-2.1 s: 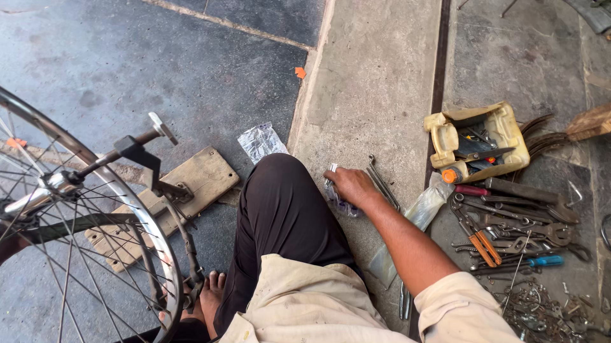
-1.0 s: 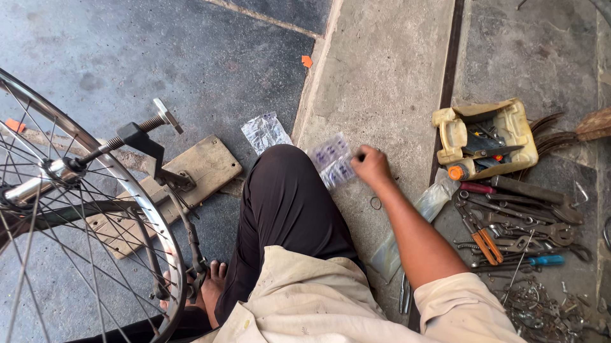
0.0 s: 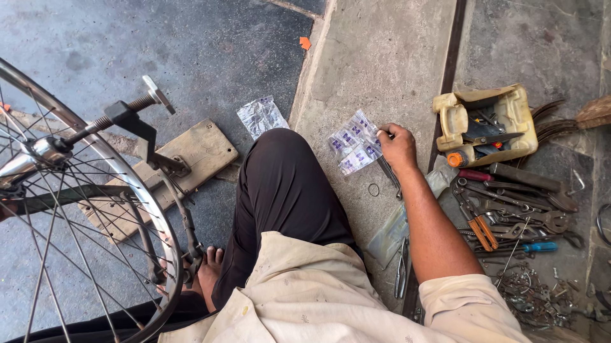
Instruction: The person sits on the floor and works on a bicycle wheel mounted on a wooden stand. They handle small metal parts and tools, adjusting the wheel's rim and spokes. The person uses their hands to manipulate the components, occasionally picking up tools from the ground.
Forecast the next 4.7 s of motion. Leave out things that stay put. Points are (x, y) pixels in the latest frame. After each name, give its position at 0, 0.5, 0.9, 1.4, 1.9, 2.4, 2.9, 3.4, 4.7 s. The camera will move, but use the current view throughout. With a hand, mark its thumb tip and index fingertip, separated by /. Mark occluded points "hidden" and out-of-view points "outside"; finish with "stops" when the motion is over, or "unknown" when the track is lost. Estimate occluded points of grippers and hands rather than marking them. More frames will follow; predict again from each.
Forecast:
spoked metal bicycle wheel: (33, 164) (33, 164) (33, 164) (33, 164) (33, 164) (33, 164) (3, 164) (2, 172) outside
clear plastic packet strip with purple print: (355, 142) (358, 135) (375, 117) (387, 112) stops
left hand: (200, 251)/(211, 241) (201, 254)/(205, 243) (197, 254)/(208, 243) (207, 252)/(211, 243) (194, 260)/(193, 253) (179, 227)/(177, 212) outside (77, 295)/(115, 269) (41, 292)/(103, 260)
right hand: (379, 133)/(379, 130) (378, 131)/(381, 128) (402, 112)/(406, 111) (363, 129)/(360, 123) (328, 139)/(331, 133) (323, 138)/(325, 132) (224, 173)/(222, 167) (178, 215)/(173, 209) (184, 214)/(180, 208)

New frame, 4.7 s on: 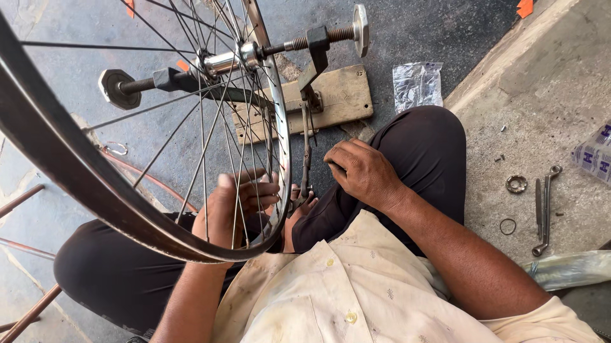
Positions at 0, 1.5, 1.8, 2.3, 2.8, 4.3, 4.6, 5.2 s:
spoked metal bicycle wheel: (220, 76) (221, 76) (223, 73) (222, 72) (222, 71) (221, 69) (226, 71) (253, 59)
left hand: (224, 177)/(260, 174) (212, 172)/(244, 173) (233, 177)/(255, 173) (239, 176)/(256, 170) (238, 176)/(258, 167) (255, 190)/(258, 183) (274, 210)/(269, 188) (277, 208)/(268, 186)

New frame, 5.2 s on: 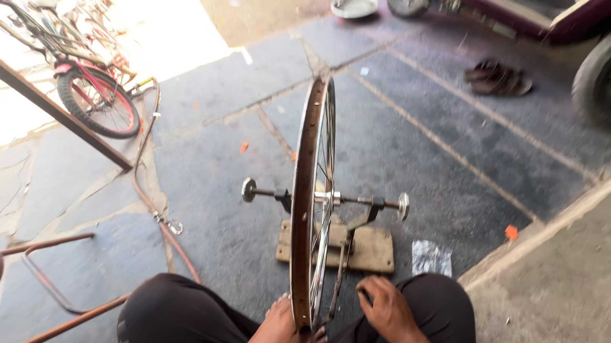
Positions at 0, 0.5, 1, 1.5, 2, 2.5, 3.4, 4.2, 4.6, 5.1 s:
spoked metal bicycle wheel: (315, 200) (321, 213) (290, 222) (272, 218) (281, 214) (287, 215) (296, 220) (299, 214) stops
left hand: (309, 324)/(305, 301) (315, 284)/(324, 259) (299, 208)/(307, 167) (290, 207)/(297, 162) (295, 206)/(304, 163) (301, 204)/(306, 162) (314, 183)/(323, 174) (310, 182)/(333, 171) stops
right hand: (359, 295)/(360, 287) (369, 269)/(367, 257) (307, 166)/(310, 155) (288, 155)/(299, 150) (288, 160)/(297, 149) (291, 163)/(301, 158) (304, 187)/(305, 173) (297, 195)/(301, 175) (297, 196)/(302, 176) (303, 198)/(304, 176)

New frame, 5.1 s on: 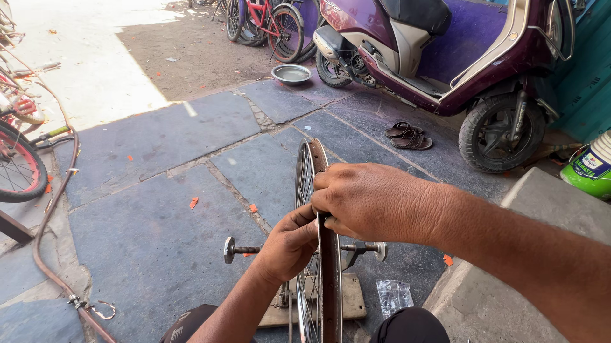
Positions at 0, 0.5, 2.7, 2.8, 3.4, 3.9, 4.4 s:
spoked metal bicycle wheel: (318, 248) (321, 244) hidden hidden (323, 246) (315, 262) (318, 244)
round metal spoke key: hidden hidden outside outside (482, 333) (404, 291) (360, 230)
right hand: (330, 232)/(325, 213) (328, 227)/(329, 213) outside outside (484, 331)/(489, 330) (393, 307)/(410, 298) (348, 243)/(360, 229)

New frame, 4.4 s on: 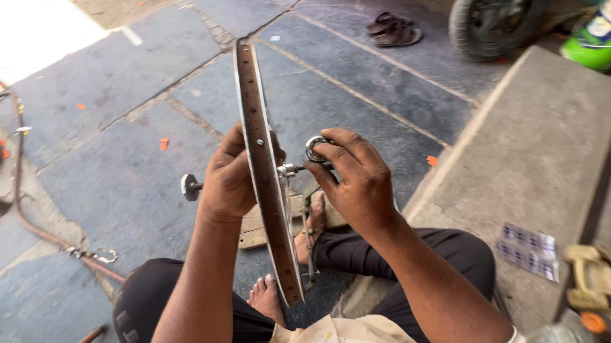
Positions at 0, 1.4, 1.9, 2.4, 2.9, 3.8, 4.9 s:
spoked metal bicycle wheel: (272, 171) (270, 153) (268, 158) (268, 157) (270, 167) (279, 170) (276, 172)
round metal spoke key: (318, 149) (308, 145) (278, 160) (267, 164) hidden hidden hidden
left hand: (253, 146)/(263, 134) (256, 146)/(259, 151) (249, 154)/(250, 150) (252, 156)/(248, 141) (265, 156)/(260, 139) (271, 157)/(261, 133) (270, 162)/(258, 133)
right hand: (307, 165)/(318, 148) (290, 161)/(306, 145) (270, 179)/(281, 162) (271, 179)/(274, 161) (281, 159)/(271, 152) (270, 167)/(281, 154) (280, 171)/(272, 156)

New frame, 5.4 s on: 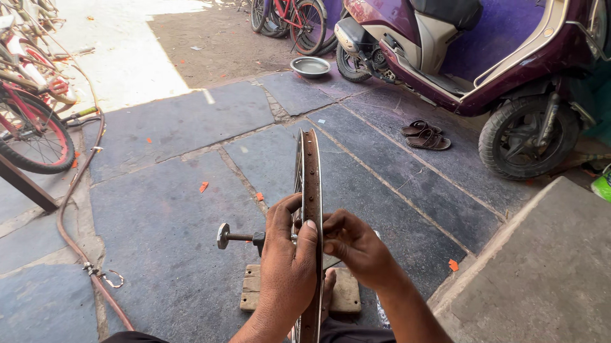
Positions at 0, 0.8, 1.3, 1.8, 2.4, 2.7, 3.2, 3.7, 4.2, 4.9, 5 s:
spoked metal bicycle wheel: (308, 238) (309, 241) (300, 233) (294, 237) (318, 256) stops
round metal spoke key: hidden hidden hidden hidden (295, 334) (297, 329) (298, 331) outside (300, 330) outside outside
left hand: (308, 225)/(301, 198) (305, 231)/(303, 203) (296, 237)/(295, 209) outside/(286, 324) outside/(287, 341) (297, 336)/(293, 320) outside/(300, 316) outside outside/(301, 326) outside outside
right hand: (322, 244)/(321, 234) (316, 246)/(296, 228) (291, 240)/(312, 238) outside/(299, 328) outside outside outside outside outside stops

